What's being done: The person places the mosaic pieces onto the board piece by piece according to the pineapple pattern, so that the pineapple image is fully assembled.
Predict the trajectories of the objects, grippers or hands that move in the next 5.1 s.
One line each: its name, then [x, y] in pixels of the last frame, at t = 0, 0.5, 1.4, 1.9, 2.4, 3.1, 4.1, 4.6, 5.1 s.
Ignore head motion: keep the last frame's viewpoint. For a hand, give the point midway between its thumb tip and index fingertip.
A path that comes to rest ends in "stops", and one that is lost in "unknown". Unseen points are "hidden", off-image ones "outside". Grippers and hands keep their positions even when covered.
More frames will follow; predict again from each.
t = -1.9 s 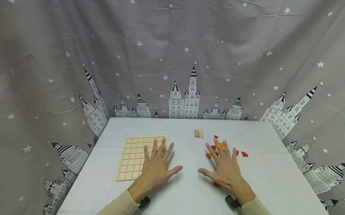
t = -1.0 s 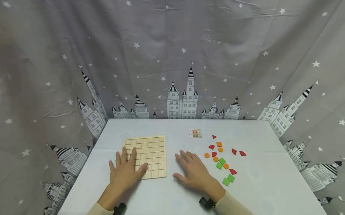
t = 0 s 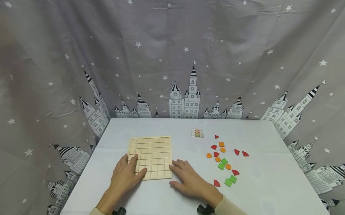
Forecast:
wooden grid board: [150, 157] [158, 159] [177, 163] [184, 163] stops
left hand: [135, 161] [145, 167] [162, 174] [168, 174] stops
right hand: [163, 173] [173, 174] [190, 178] [197, 179] [199, 175] [207, 142] [208, 137] stops

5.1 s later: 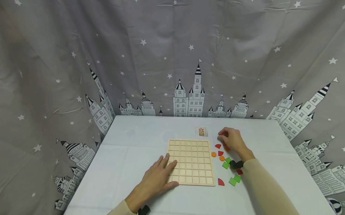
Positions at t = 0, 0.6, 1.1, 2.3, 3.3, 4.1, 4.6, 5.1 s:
red triangle piece: [219, 136] [207, 139] [196, 142] [188, 149] stops
right hand: [212, 136] [201, 138] [190, 140] [181, 147] [183, 148] [198, 143] [209, 141] [215, 144]

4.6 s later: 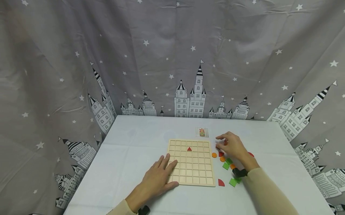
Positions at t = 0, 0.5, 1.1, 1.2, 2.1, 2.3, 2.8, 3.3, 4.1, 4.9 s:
orange square piece: hidden [227, 144] [227, 144] [226, 144] [227, 143] [227, 143] [223, 141] [214, 143] [197, 149] [193, 154]
right hand: [209, 142] [216, 144] [217, 145] [217, 145] [218, 145] [218, 144] [215, 142] [205, 143] [191, 150] [187, 154]

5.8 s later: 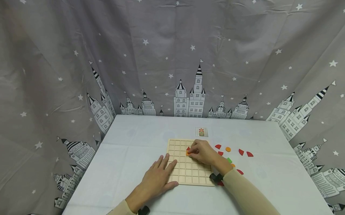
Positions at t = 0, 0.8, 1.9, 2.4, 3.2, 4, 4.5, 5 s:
red quarter-circle piece: [218, 146] [218, 146] [218, 146] [218, 146] [218, 146] [216, 146] [211, 146] [202, 150]
right hand: [182, 154] [186, 151] [207, 147] [209, 147] [210, 147] [208, 146] [204, 147] [195, 151]

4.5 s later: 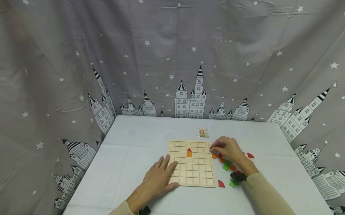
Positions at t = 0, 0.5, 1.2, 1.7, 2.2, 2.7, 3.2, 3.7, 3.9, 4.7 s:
red quarter-circle piece: [212, 147] [203, 151] [197, 155] stops
right hand: [204, 148] [196, 152] [189, 156] [189, 156] [188, 155] [187, 155] [193, 154] [206, 151] [213, 150] [234, 153]

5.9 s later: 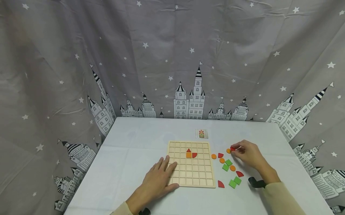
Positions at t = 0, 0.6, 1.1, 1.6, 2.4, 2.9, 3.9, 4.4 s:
red quarter-circle piece: [233, 149] [213, 147] [196, 150] [188, 152] [183, 155] stops
right hand: [225, 150] [206, 149] [190, 151] [181, 153] [176, 155] [175, 155] [176, 154] [185, 153]

